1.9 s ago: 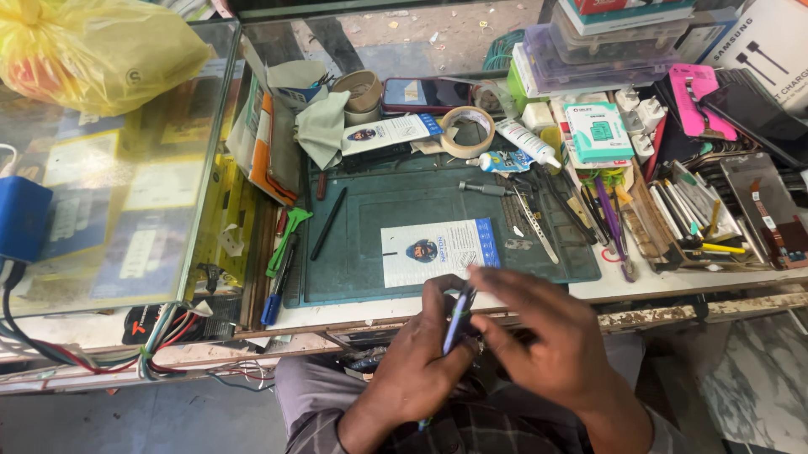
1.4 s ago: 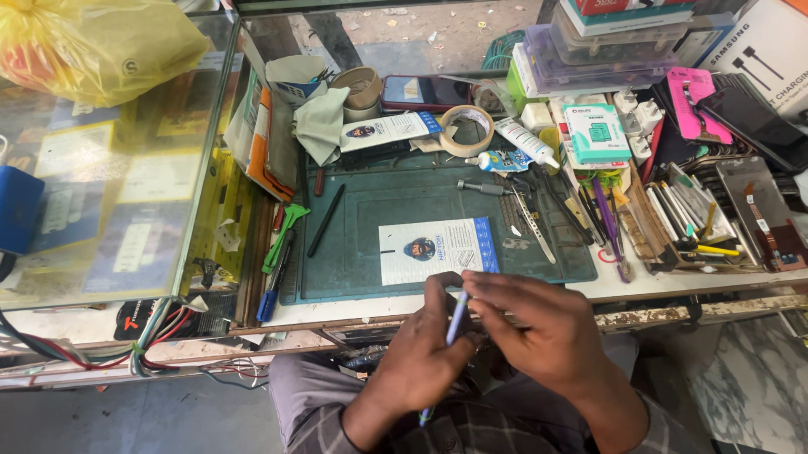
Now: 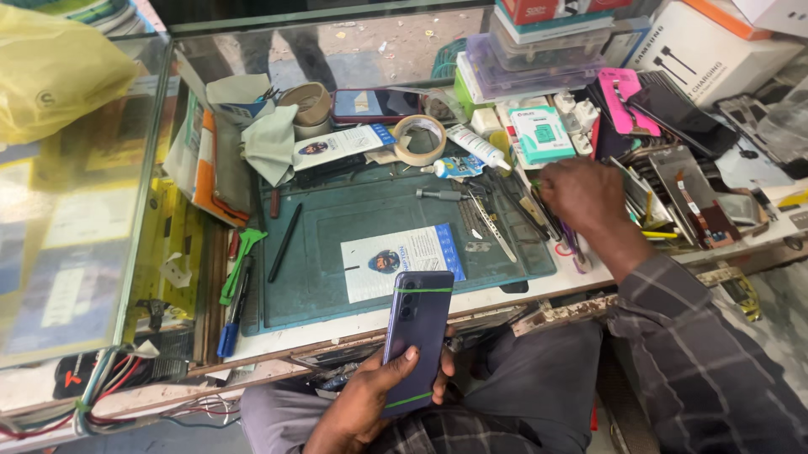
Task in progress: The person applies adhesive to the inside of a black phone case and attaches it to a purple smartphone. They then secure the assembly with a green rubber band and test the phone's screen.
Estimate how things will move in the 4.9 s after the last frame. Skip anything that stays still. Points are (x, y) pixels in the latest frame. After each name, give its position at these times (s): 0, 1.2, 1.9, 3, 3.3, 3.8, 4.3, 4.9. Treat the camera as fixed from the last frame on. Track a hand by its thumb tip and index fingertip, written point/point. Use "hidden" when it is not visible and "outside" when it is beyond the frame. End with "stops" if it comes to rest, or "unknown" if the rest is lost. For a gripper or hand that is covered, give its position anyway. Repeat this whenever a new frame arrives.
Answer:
purple smartphone: (415, 343) (411, 318) (406, 320) (402, 328) (413, 322) (394, 318) (374, 322) (369, 305)
green rubber band: hidden (560, 172) (552, 182) (467, 271) (446, 293) (410, 329) (413, 318) (438, 340)
left hand: (418, 345)/(448, 332) (416, 321)/(444, 304) (410, 323)/(436, 306) (402, 349)/(438, 336) (419, 339)/(406, 310) (405, 340)/(399, 307) (388, 363)/(408, 336) (381, 330)/(374, 291)
right hand: (553, 186)/(550, 186) (562, 178)/(562, 160) (560, 177)/(564, 179) (471, 269)/(472, 264) (467, 330)/(443, 249) (446, 354)/(437, 343) (607, 252)/(521, 227) (527, 387)/(521, 386)

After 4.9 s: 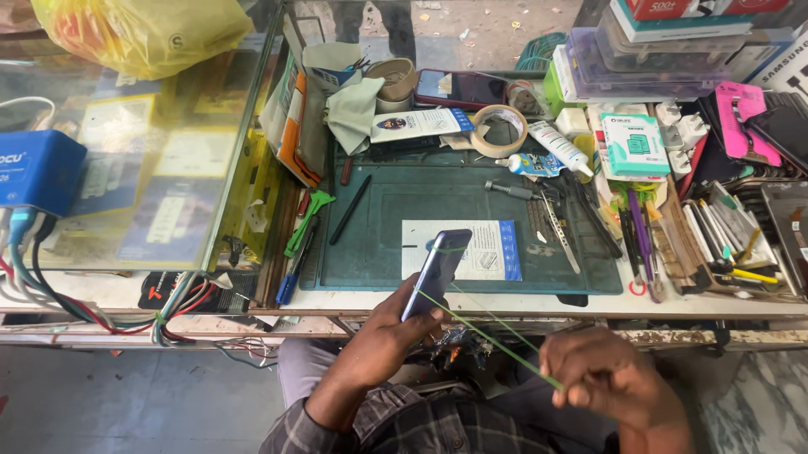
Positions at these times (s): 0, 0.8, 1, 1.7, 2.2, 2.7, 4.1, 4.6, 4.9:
purple smartphone: (429, 285) (443, 299) (484, 358) (464, 315) (464, 323) (440, 299) (480, 302) (478, 301) (478, 308)
green rubber band: (492, 334) (479, 306) (517, 356) (468, 324) (468, 327) (462, 305) (481, 301) (478, 299) (478, 308)
left hand: (439, 311)/(435, 274) (456, 339)/(474, 312) (472, 387)/(496, 330) (470, 340)/(468, 316) (462, 340)/(481, 308) (452, 330)/(480, 286) (472, 332)/(463, 263) (464, 334)/(456, 257) (466, 352)/(449, 261)
right hand: (581, 401)/(572, 399) (704, 330)/(596, 276) (653, 303)/(531, 264) (488, 340)/(484, 331) (508, 344)/(509, 344) (709, 319)/(629, 298) (491, 330)/(499, 312) (529, 328)/(545, 258) (497, 344)/(538, 256)

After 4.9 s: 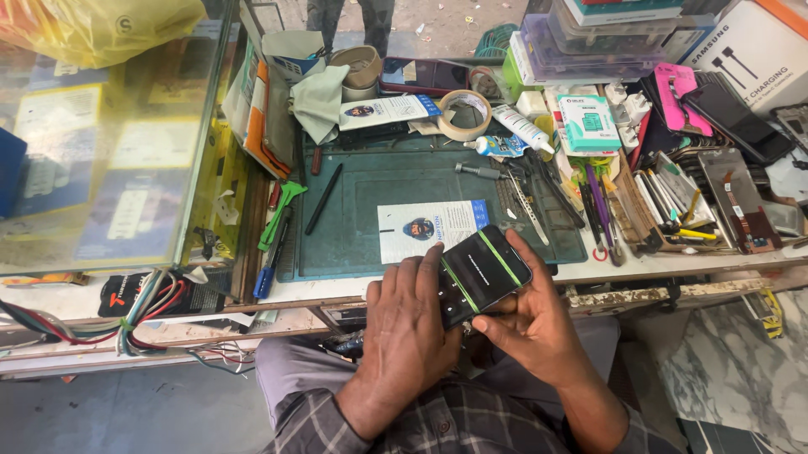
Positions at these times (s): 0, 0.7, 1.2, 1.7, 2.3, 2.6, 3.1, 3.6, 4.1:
purple smartphone: (460, 286) (442, 225) (439, 230) (447, 240) stops
green rubber band: (460, 286) (443, 212) (437, 221) (447, 229) stops
left hand: (451, 331)/(429, 243) (413, 217)/(420, 196) (399, 224)/(418, 206) (415, 233)/(434, 212) (417, 229)/(436, 212) (411, 231)/(429, 212) (396, 257)/(415, 207) stops
right hand: (481, 319)/(513, 232) (482, 190)/(459, 170) (476, 239)/(477, 206) (478, 255)/(481, 234) (471, 261)/(478, 234) (468, 258)/(475, 237) (463, 242)/(454, 212) stops

